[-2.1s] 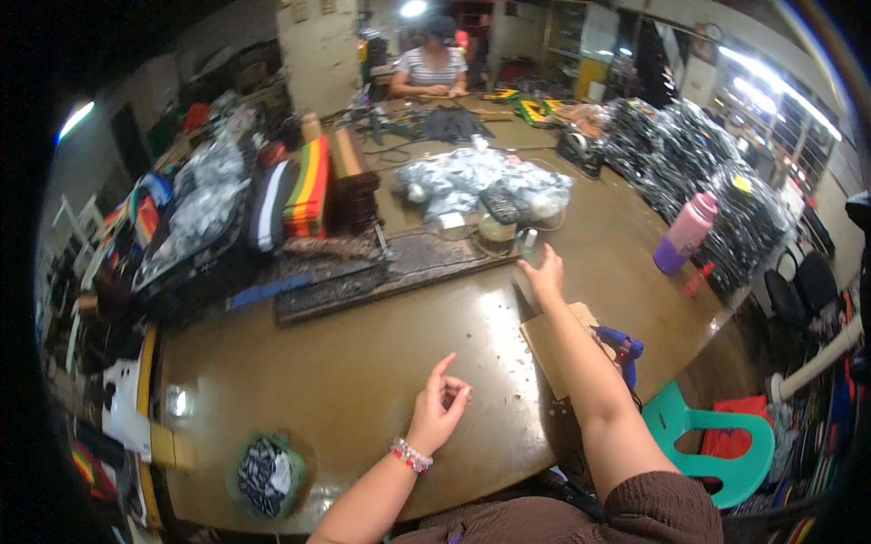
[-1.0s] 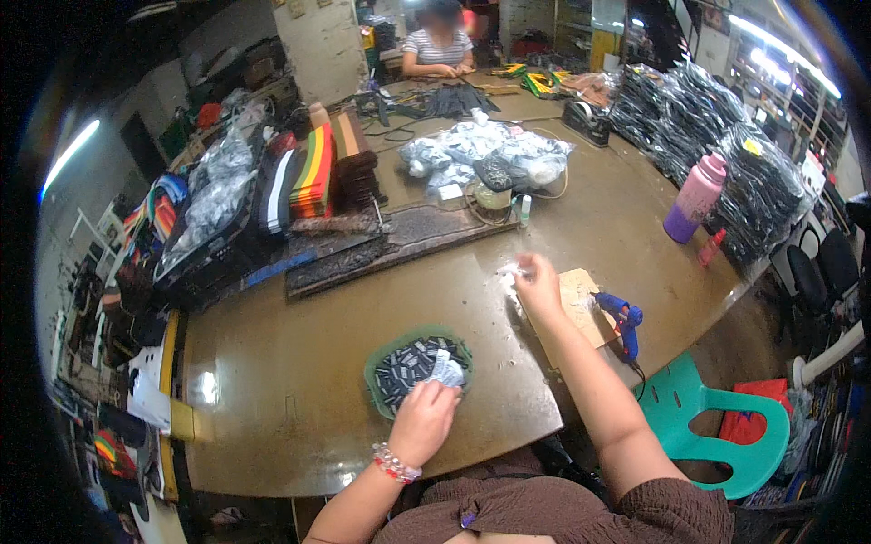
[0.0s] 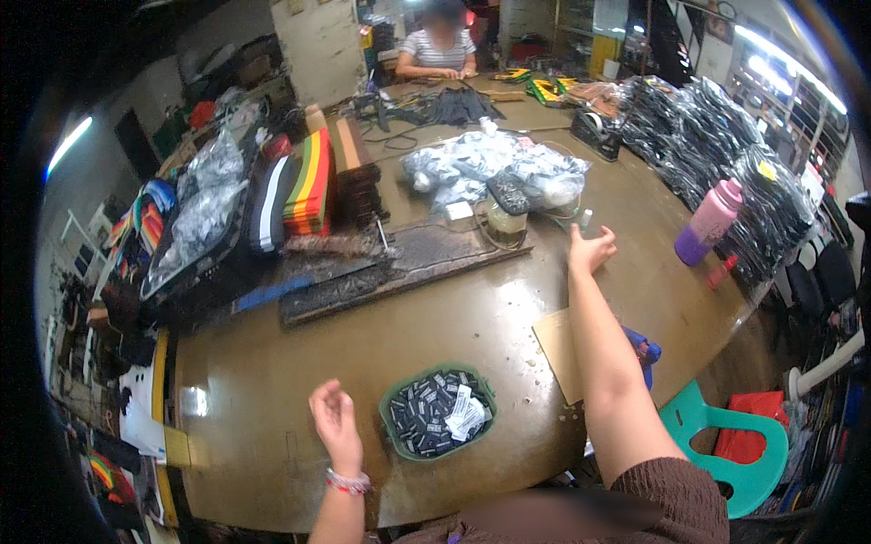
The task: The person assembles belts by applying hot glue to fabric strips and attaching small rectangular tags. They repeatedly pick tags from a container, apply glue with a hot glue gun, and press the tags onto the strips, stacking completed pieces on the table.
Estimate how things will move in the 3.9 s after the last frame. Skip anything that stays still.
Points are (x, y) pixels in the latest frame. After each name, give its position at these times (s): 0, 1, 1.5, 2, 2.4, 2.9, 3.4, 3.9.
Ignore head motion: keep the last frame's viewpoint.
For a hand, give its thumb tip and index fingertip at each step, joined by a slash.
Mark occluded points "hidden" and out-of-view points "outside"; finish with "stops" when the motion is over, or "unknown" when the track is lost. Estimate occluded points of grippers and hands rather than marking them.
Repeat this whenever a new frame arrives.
green plastic basket of tags: (437, 412) (437, 412) (437, 412) (381, 403) (292, 415) stops
stack of green, tan and brown fabric strips: (350, 144) (350, 144) (350, 144) (350, 144) (350, 144) (350, 144) (350, 144) (324, 141)
left hand: (345, 399)/(336, 384) (295, 349)/(279, 329) (295, 350)/(279, 329) (326, 399)/(323, 391) (242, 408)/(239, 406) (353, 181)/(350, 163) (347, 176)/(332, 165) (314, 139)/(299, 138)
right hand: (583, 227)/(595, 230) (524, 263)/(548, 238) (526, 262)/(541, 243) (515, 332)/(508, 329) (506, 340)/(499, 337) (501, 353)/(496, 348) stops

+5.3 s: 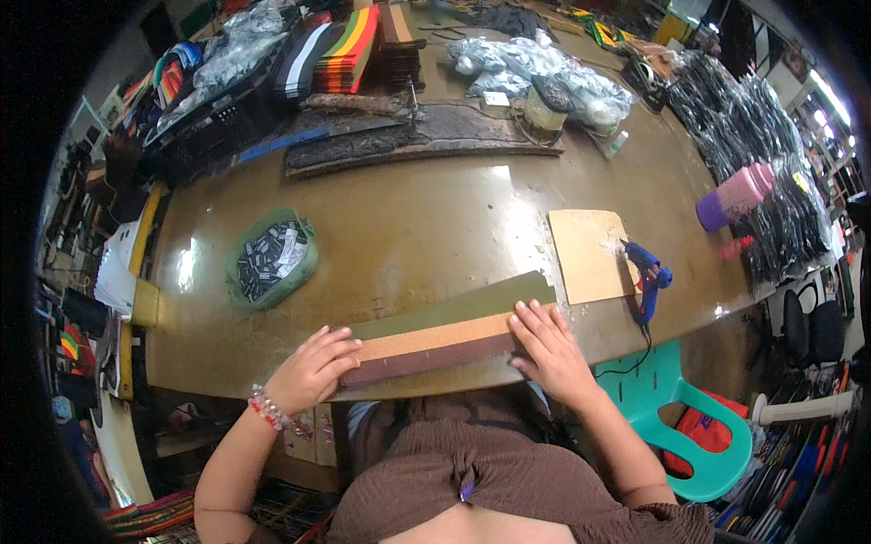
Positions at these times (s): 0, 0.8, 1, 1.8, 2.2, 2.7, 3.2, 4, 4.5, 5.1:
stack of green, tan and brown fabric strips: (442, 333) (444, 311) (444, 311) (437, 412) (460, 339) (455, 319) stops
blue hot glue gun: (648, 269) (648, 269) (648, 269) (648, 269) (648, 269) (648, 269) (648, 269) (654, 240) (487, 311) (599, 248)
left hand: (335, 371)/(354, 360) (350, 350)/(331, 331) (362, 355)/(343, 325) (291, 338)/(360, 338) (349, 347)/(343, 317) (359, 308)/(347, 302) (394, 359)/(382, 286) (397, 360)/(383, 288) (403, 358)/(386, 286) (381, 345)/(373, 293)
right hand: (516, 357)/(513, 321) (544, 320)/(560, 294) (529, 336)/(544, 297) (554, 339)/(528, 323) (573, 333)/(571, 306) (548, 304)/(554, 276) (538, 346)/(527, 275) (643, 256)/(663, 251) (472, 337)/(490, 307) (573, 263)/(584, 259)

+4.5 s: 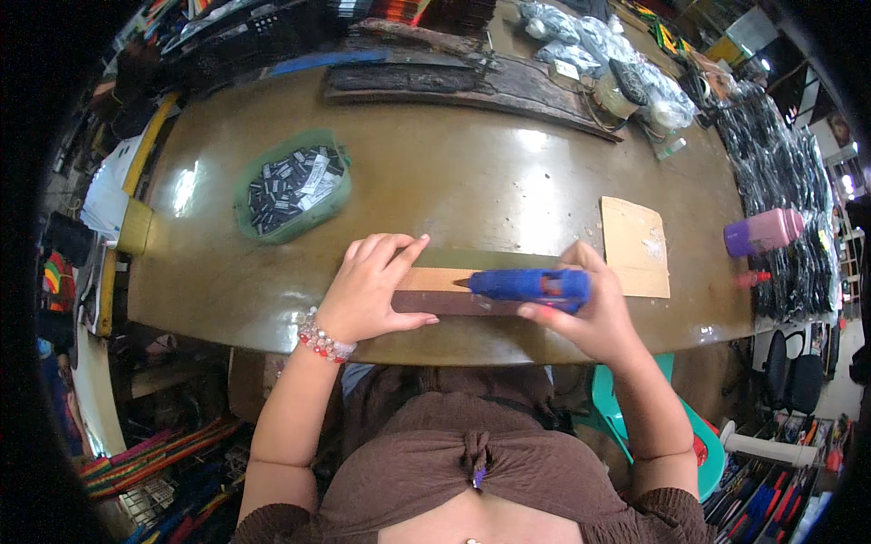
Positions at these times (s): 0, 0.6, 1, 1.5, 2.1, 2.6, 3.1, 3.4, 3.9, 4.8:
blue hot glue gun: (533, 286) (646, 246) (670, 250) (652, 262) (657, 268) (657, 268) (653, 267) (652, 267) (651, 268) (684, 211)
long translucent glue stick: hidden hidden hidden hidden (661, 350) (700, 342) (674, 351) (682, 349) (705, 340) (729, 180)
left hand: (428, 320)/(426, 238) (415, 305)/(413, 244) (360, 261)/(357, 229) (103, 220)/(95, 228) (581, 418)/(618, 403) (628, 349)/(638, 307) (623, 344)/(636, 309) (619, 342)/(639, 306) (613, 348)/(640, 309) (549, 393)/(565, 384)
right hand: (523, 313)/(542, 283) (627, 257)/(633, 254) (662, 260)/(659, 261) (633, 290)/(663, 269) (615, 349)/(619, 324) (679, 338)/(689, 346) (651, 349)/(663, 354) (661, 351)/(672, 358) (682, 330)/(690, 344) (679, 230)/(691, 239)

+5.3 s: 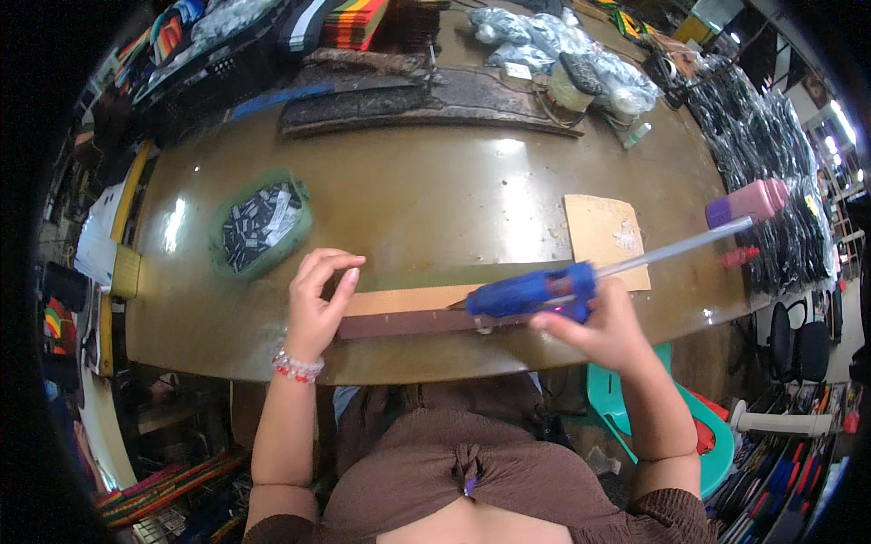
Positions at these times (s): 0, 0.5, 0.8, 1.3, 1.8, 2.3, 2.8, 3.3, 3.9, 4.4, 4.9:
green plastic basket of tags: (260, 224) (260, 224) (260, 224) (260, 224) (260, 224) (260, 224) (260, 224) (301, 252) (291, 252) stops
blue hot glue gun: (533, 292) (453, 320) (456, 314) (465, 317) (660, 202) (650, 237) stops
long translucent glue stick: (674, 249) (596, 309) (598, 295) (590, 306) (734, 272) (701, 292) stops
left hand: (353, 271)/(357, 262) (367, 283)/(369, 270) unknown
right hand: (536, 320)/(545, 286) (461, 350)/(484, 316) (460, 347)/(481, 314) (474, 339)/(497, 308) (639, 211)/(638, 218) (639, 248)/(652, 246) (593, 290)/(589, 295) (597, 287)/(589, 295) (495, 350)/(498, 318) (439, 323)/(448, 320) (434, 317)/(445, 312)

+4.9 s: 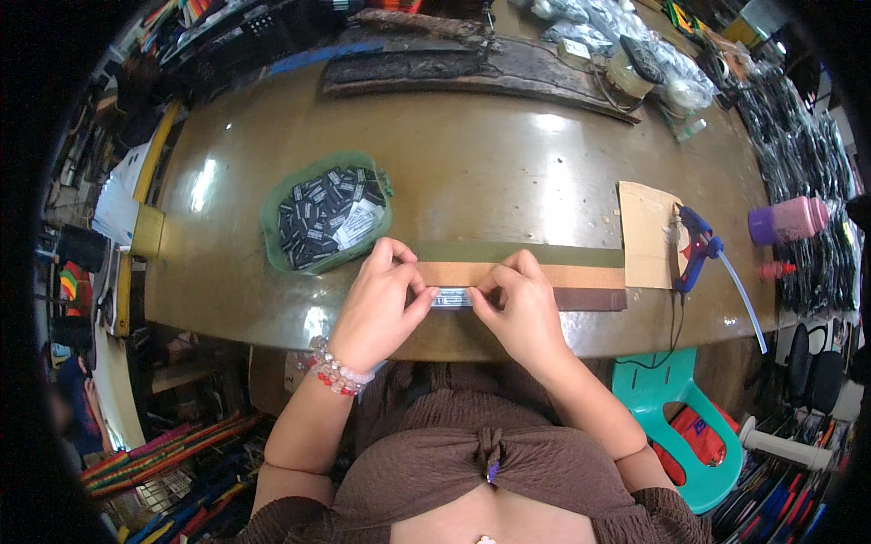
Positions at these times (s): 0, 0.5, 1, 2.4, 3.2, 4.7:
blue hot glue gun: (700, 238) (700, 238) (700, 238) (633, 308) (649, 285) (691, 230)
long translucent glue stick: (746, 299) (746, 299) (746, 299) (712, 412) (722, 384) (738, 293)
left hand: (432, 294)/(412, 295) (418, 284)/(412, 270) (340, 186)/(326, 181) (533, 254)/(541, 248) (532, 261)/(540, 255) (542, 315)/(554, 287)
right hand: (476, 293)/(488, 289) (477, 321)/(469, 294) (479, 322)/(474, 295) (616, 324)/(637, 309) (638, 297)/(655, 297) (632, 334)/(623, 331)

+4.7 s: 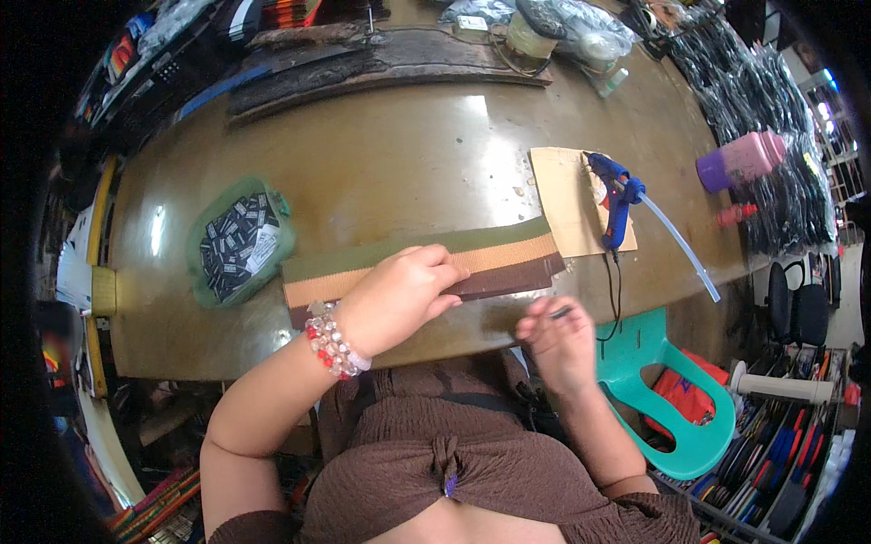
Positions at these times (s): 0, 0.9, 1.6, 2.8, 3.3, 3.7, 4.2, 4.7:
single green, tan and brown fabric strip: (429, 269) (474, 289) (476, 281) (415, 277) (430, 255) (418, 172) stops
blue hot glue gun: (618, 186) (618, 186) (618, 186) (618, 186) (618, 186) (618, 186) (635, 151) (524, 295)
long translucent glue stick: (683, 245) (683, 245) (683, 245) (683, 245) (683, 245) (683, 245) (718, 145) (675, 334)
white printed label: hidden (410, 379) hidden (355, 311) (375, 300) (366, 189) stops
left hand: (460, 307)/(468, 275) (488, 321)/(493, 291) (420, 335)/(446, 280) (269, 266)/(272, 228) (245, 287)/(246, 270) (296, 292)/(302, 276) (405, 300)/(409, 281) (417, 308)/(413, 279)
right hand: (565, 310)/(554, 308) (504, 301)/(502, 301) (533, 299)/(533, 296) (550, 272)/(559, 262) (573, 227)/(571, 209) (550, 198)/(568, 179) (622, 171)/(639, 173) (530, 318)/(557, 293)

